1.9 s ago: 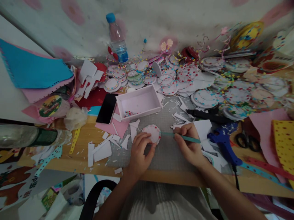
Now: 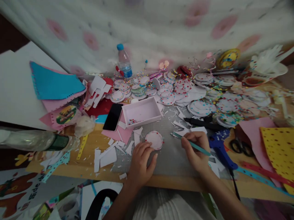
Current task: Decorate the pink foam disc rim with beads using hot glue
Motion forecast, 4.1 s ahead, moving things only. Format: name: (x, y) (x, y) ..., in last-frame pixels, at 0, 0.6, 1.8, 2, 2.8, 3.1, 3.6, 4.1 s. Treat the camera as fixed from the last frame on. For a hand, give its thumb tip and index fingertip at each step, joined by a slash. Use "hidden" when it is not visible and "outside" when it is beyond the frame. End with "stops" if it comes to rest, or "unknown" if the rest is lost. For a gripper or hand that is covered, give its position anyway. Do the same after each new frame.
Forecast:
teal tweezers: (191, 144) (205, 173) (240, 146) (227, 144) (225, 131) (225, 126) (139, 119) (140, 121)
pink foam disc with beaded rim: (154, 141) (168, 156) (168, 156) (168, 156) (164, 145) (160, 141) stops
left hand: (154, 155)/(156, 151) (144, 170)/(146, 171) (140, 137)/(142, 126) (159, 154)/(161, 142) (160, 154)/(163, 154) (141, 139)/(144, 127) (134, 142)/(136, 126) (134, 144)/(136, 125)
right hand: (182, 139)/(186, 140) (192, 165)/(196, 166) (224, 138)/(227, 136) (212, 138)/(213, 135) unknown

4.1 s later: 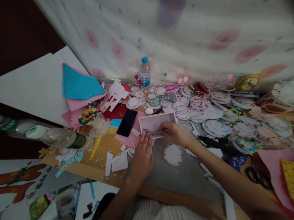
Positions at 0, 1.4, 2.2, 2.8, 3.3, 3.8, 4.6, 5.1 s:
teal tweezers: (157, 131) (199, 187) (205, 193) (168, 191) (161, 184) (163, 195) (165, 202) (165, 201)
blue hot glue gun: (234, 172) (234, 172) (234, 172) (234, 172) (254, 181) (236, 196) (213, 195) (213, 195)
small pink bead: hidden hidden hidden (162, 161) (159, 159) (166, 167) (169, 176) (170, 175)
left hand: (148, 153)/(153, 136) (168, 180)/(172, 184) (168, 179)/(175, 184) (167, 171)/(171, 186) (163, 167)/(163, 179) (166, 178)/(164, 194) (168, 188)/(165, 207) (168, 188)/(164, 206)
right hand: (161, 131)/(160, 133) (190, 186)/(190, 184) (191, 189)/(192, 190) (218, 183)/(222, 175) (245, 184)/(258, 183) (212, 197)/(213, 201) (193, 197)/outside (194, 195)/outside

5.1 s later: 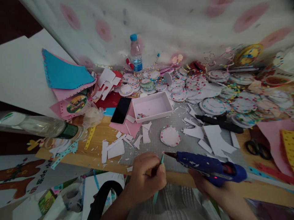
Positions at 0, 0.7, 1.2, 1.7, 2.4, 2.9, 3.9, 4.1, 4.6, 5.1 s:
teal tweezers: (158, 177) (159, 177) (156, 176) (158, 173) (184, 143) (189, 128) (176, 132) (176, 133) (176, 134) (183, 131)
blue hot glue gun: (209, 167) (210, 168) (237, 152) (236, 156) (239, 156) stops
small pink bead: (163, 152) (163, 153) (159, 150) (155, 145) (161, 132) (165, 124) (159, 130) stops
left hand: (161, 164)/(157, 181) (161, 165)/(156, 181) (158, 162)/(155, 178) (156, 155)/(161, 168) (163, 133)/(167, 147) (157, 135)/(158, 140) (155, 137)/(156, 141) stops
right hand: (189, 170)/(203, 192) (191, 169)/(196, 184) (221, 158)/(230, 159) (237, 158)/(246, 157) (178, 141)/(186, 151) (186, 124)/(193, 129) (174, 128)/(179, 132) (173, 130)/(179, 133) (172, 131)/(178, 135) (180, 129)/(183, 129)

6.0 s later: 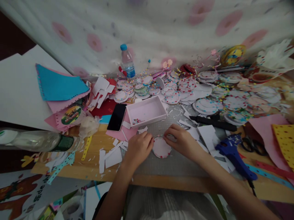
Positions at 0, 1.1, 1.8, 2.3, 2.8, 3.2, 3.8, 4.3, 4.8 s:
teal tweezers: hidden hidden hidden (199, 131) (183, 134) (173, 129) (176, 116) (167, 122) (159, 122)
left hand: (152, 139)/(151, 142) (155, 139)/(153, 147) (155, 139)/(153, 145) (153, 141)/(154, 145) (155, 145)/(156, 149) (155, 146)/(156, 150) (153, 143)/(154, 146) (140, 136)/(140, 126) (139, 137)/(139, 127)
right hand: (165, 137)/(164, 138) (166, 139)/(169, 143) (170, 142)/(165, 136) (203, 120)/(188, 129) (177, 138)/(173, 137) (168, 132)/(166, 132) (170, 117)/(170, 116) (163, 124)/(161, 122) (160, 123)/(159, 120)

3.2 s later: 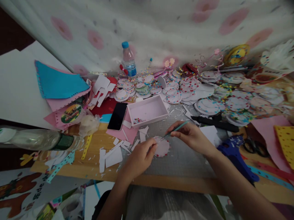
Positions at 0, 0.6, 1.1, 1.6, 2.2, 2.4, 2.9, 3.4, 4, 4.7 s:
teal tweezers: (175, 130) (179, 116) (169, 122) (161, 122) (152, 116) (152, 116) (185, 132) (190, 159) (192, 161) (191, 162)
tiny bead: hidden hidden hidden hidden hidden hidden (158, 129) (162, 156) (164, 158) (162, 159)
left hand: (156, 146)/(158, 150) (155, 143)/(155, 146) (141, 135)/(141, 126) (140, 137)/(140, 127) (140, 138)/(141, 128) (140, 139)/(141, 128) (138, 134)/(137, 122) (157, 156)/(162, 159) (159, 159)/(164, 163) (159, 159)/(164, 163)
right hand: (170, 132)/(168, 132) (172, 117)/(172, 116) (165, 124)/(163, 122) (162, 123)/(161, 120) (153, 115)/(152, 117) (153, 115)/(152, 118) (179, 133)/(180, 134) (182, 159)/(187, 160) (185, 160)/(191, 161) (184, 161)/(190, 164)

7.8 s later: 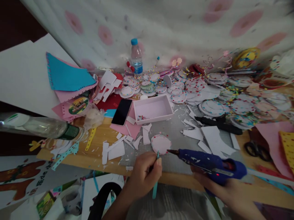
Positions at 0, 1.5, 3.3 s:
blue hot glue gun: (210, 165) (204, 166) (237, 157)
tiny bead: (158, 151) (163, 153) (152, 142)
left hand: (159, 159)/(156, 176) (163, 163)/(156, 180) (157, 147)/(160, 167)
right hand: (193, 170)/(193, 174) (191, 170)/(195, 180) (218, 156)/(233, 155)

